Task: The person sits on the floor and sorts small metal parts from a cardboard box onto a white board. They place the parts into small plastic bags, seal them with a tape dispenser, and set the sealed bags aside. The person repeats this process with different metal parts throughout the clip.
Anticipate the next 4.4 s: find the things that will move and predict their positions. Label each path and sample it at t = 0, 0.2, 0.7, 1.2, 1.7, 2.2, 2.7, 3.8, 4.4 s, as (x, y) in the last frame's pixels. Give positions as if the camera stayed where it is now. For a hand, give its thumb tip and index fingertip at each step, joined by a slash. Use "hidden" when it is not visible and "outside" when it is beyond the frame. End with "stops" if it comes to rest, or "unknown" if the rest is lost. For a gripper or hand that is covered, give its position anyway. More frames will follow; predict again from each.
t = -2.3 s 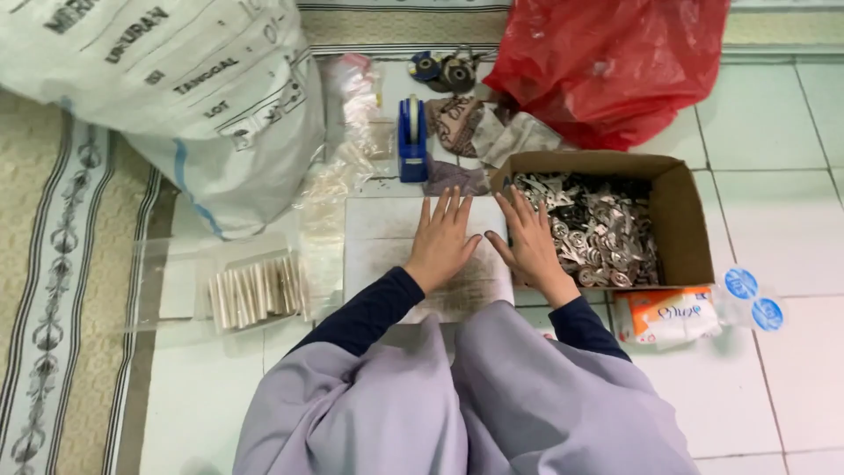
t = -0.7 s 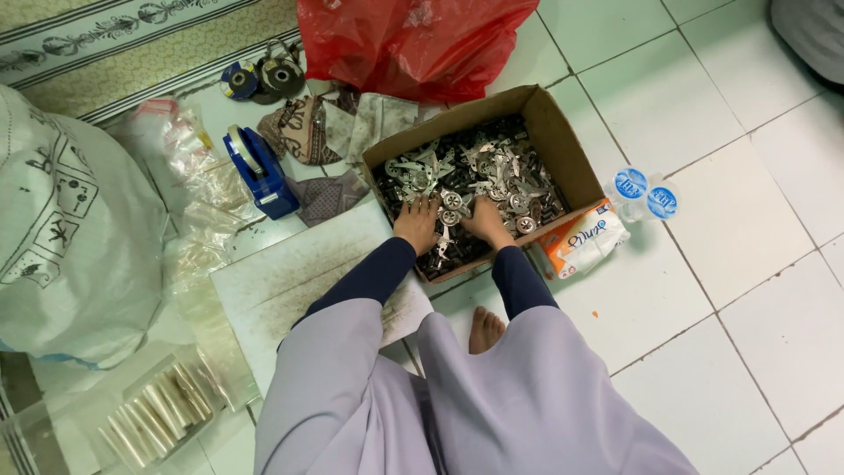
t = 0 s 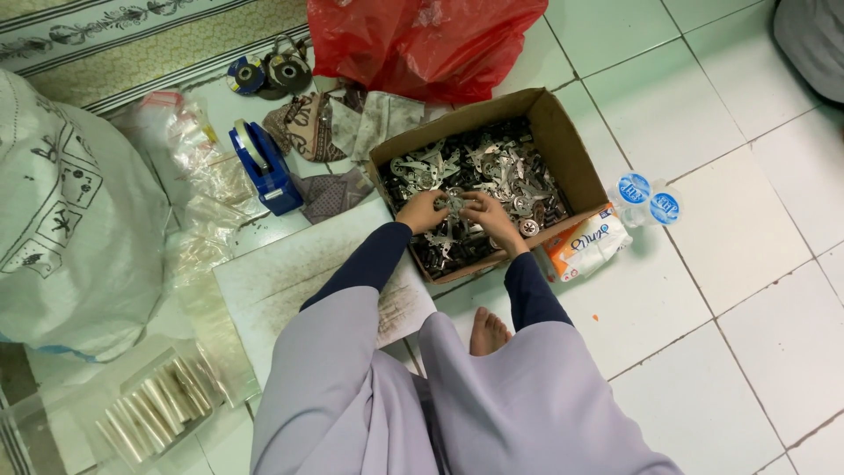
small flat silver metal piece: (452, 203) (454, 199) (452, 199) (453, 198) (454, 203) (451, 203) (380, 228) (384, 271) hidden
left hand: (449, 207)/(444, 194) (448, 201)/(443, 194) (450, 200)/(443, 196) (451, 202)/(440, 196) (454, 202)/(447, 194) (454, 204)/(449, 200) (380, 232)/(381, 228) (396, 271)/(396, 253) (432, 240)/(435, 229)
right hand: (457, 211)/(458, 195) (461, 208)/(458, 197) (459, 214)/(457, 197) (461, 205)/(460, 201) (457, 206)/(457, 202) (454, 207)/(454, 202) (407, 216)/(404, 211) (439, 246)/(437, 231) (442, 246)/(446, 240)

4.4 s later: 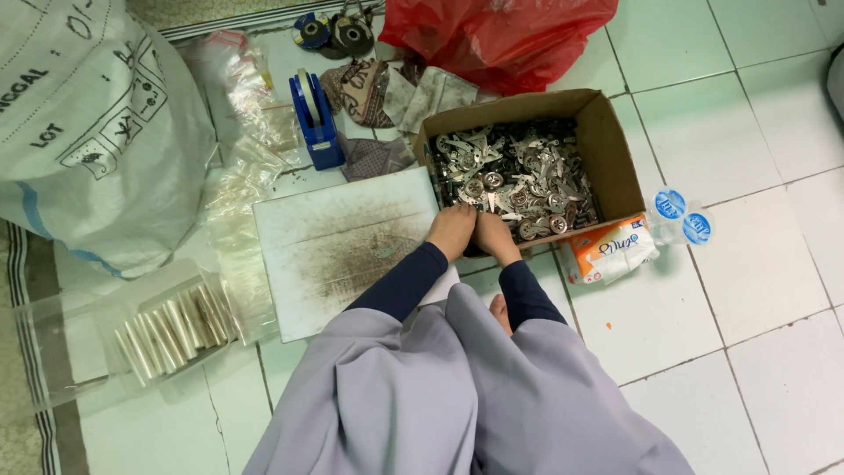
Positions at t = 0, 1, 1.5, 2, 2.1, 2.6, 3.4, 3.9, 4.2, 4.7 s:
small flat silver metal piece: hidden (355, 230) (335, 245) hidden hidden hidden (333, 262) stops
small pointed silver metal piece: hidden (414, 221) (406, 228) (411, 226) (410, 228) (396, 237) (374, 251) stops
narrow silver metal piece: hidden hidden hidden hidden hidden hidden hidden (480, 194) (450, 189) (393, 215)
left hand: (465, 222)/(470, 212) (357, 236)/(359, 220) (330, 255)/(327, 243) (369, 252)/(370, 241) (382, 258)/(383, 246) (434, 225)/(435, 212) (464, 217)/(464, 220) (486, 207)/(482, 204) (455, 202)/(449, 192) (390, 210)/(388, 218)
right hand: (471, 232)/(475, 228) (419, 227)/(413, 218) (410, 239)/(407, 227) (415, 233)/(409, 224) (415, 233)/(409, 225) (450, 204)/(449, 193) (477, 221)/(482, 204) (489, 190)/(492, 183) (459, 188)/(463, 172) (396, 229)/(397, 212)

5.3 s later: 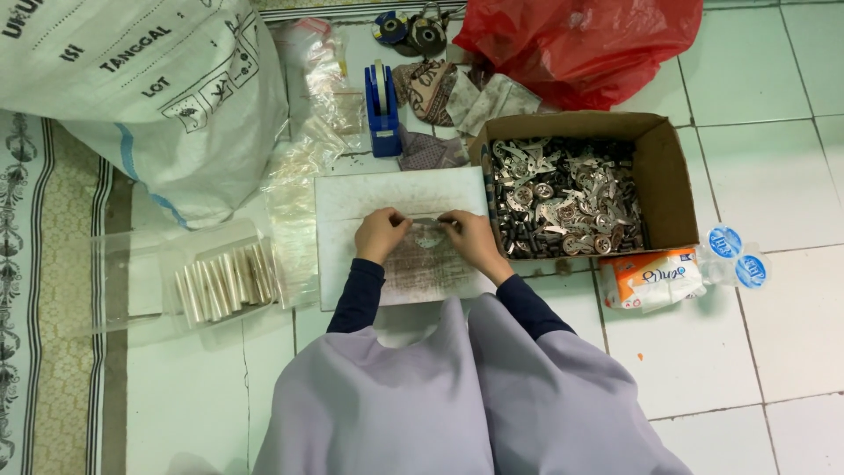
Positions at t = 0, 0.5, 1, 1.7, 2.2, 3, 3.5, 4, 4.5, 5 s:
left hand: (408, 222)/(404, 223) (414, 238)/(406, 238) (438, 226)/(428, 224) (522, 235)/(531, 214) (517, 240)/(524, 217) (516, 220)/(516, 217) (520, 223)/(529, 212) (531, 207)/(538, 191) (538, 194)/(539, 186) (549, 201)/(545, 191)
right hand: (443, 224)/(438, 217) (436, 243)/(436, 235) (448, 237)/(448, 228) (553, 235)/(558, 216) (559, 231)/(559, 226) (551, 233)/(566, 216) (547, 234)/(561, 209) (550, 221)/(549, 214) (573, 203)/(570, 201) (570, 204)/(571, 200)

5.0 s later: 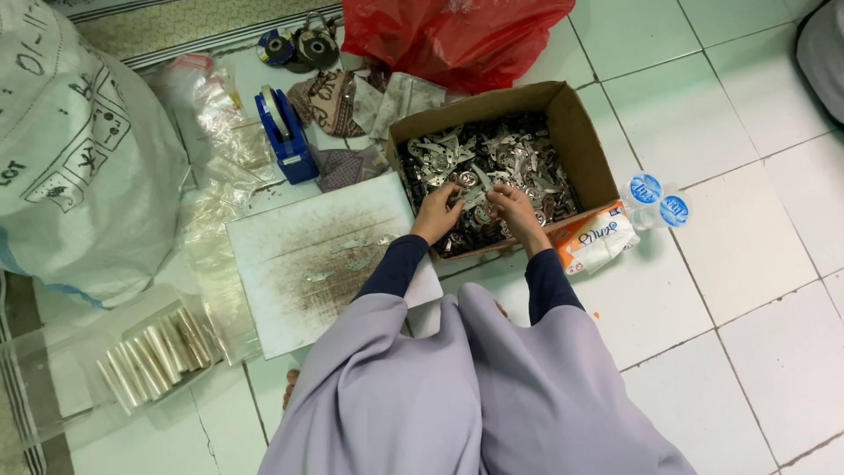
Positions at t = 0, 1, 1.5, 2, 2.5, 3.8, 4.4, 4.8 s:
curved silver metal piece: (456, 194) (337, 202) (303, 248) (294, 234) (317, 227) (325, 238) (303, 245) (303, 245)
long blade-shaped silver metal piece: (484, 181) (451, 166) (350, 218) (355, 230) stops
left hand: (464, 197)/(460, 187) (330, 209)/(327, 206) (301, 258)/(296, 251) (288, 240)/(285, 235) (302, 239)/(304, 222) (319, 248)/(316, 243) (472, 222)/(476, 205) (455, 233)/(458, 218)
right hand: (487, 194)/(488, 189) (456, 177)/(454, 172) (362, 221)/(358, 216) (365, 234)/(362, 223) (368, 231)/(364, 220) (400, 202)/(401, 193) (471, 220)/(476, 207) (476, 229)/(479, 212)

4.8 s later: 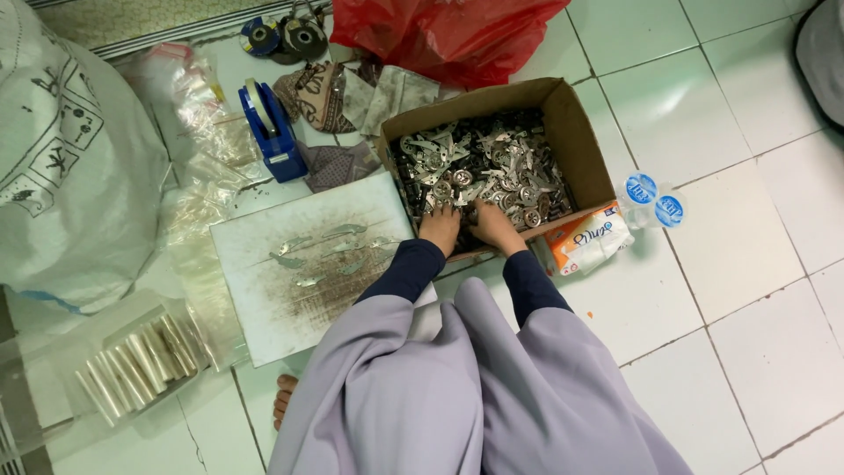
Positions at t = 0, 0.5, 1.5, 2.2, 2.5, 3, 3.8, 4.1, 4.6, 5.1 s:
slim silver metal piece: hidden (464, 207) (380, 220) stops
tapered silver metal piece: hidden hidden hidden hidden hidden hidden (462, 192) (450, 194) (355, 212) (338, 209)
left hand: (450, 231)/(452, 216) (462, 216)/(459, 206) (364, 225)/(362, 227) (453, 218)/(454, 209) (438, 228)/(440, 211) (447, 212)/(447, 191) (456, 199)/(453, 193) (441, 204)/(442, 196) (333, 217)/(334, 216) (316, 214)/(317, 216)
right hand: (471, 228)/(474, 210) (464, 207)/(467, 206) (392, 220)/(389, 218) (460, 209)/(463, 185) (461, 211)/(463, 191) (459, 195)/(466, 189) (469, 189)/(468, 184) (457, 192)/(457, 186) (359, 219)/(354, 211) (340, 220)/(332, 208)

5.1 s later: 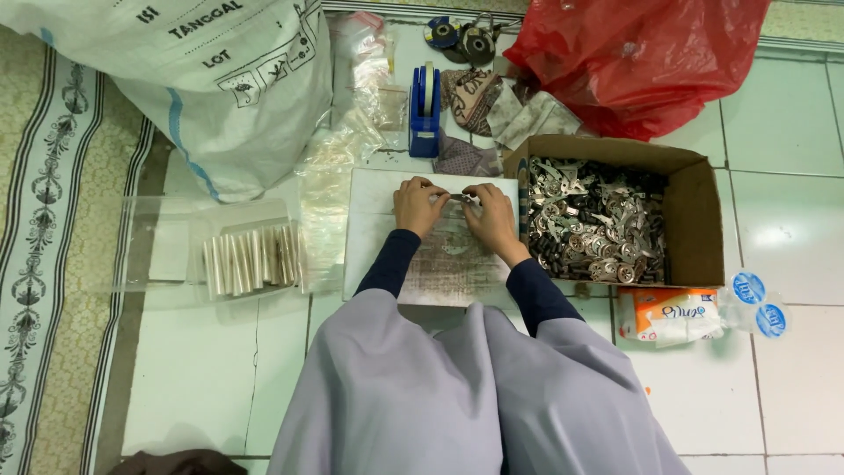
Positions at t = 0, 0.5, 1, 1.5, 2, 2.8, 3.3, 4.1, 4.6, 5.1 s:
small clear plastic bag: hidden hidden hidden hidden hidden (322, 249) (307, 245) (391, 235) (403, 233) (292, 236)
left hand: (446, 192)/(444, 194) (412, 216)/(418, 202) (416, 230)/(420, 206) (437, 248)/(435, 220) (449, 256)/(454, 240) (339, 270)/(329, 252) (302, 234)/(307, 225) (420, 242)/(396, 222) (397, 238)/(401, 225) (285, 225)/(276, 207)
right hand: (467, 204)/(465, 191) (505, 213)/(495, 200) (491, 246)/(492, 226) (496, 247)/(495, 226) (492, 256)/(488, 246) (344, 255)/(330, 234) (311, 251)/(335, 198) (400, 218)/(402, 230) (418, 228)/(403, 230) (417, 257)/(413, 243)

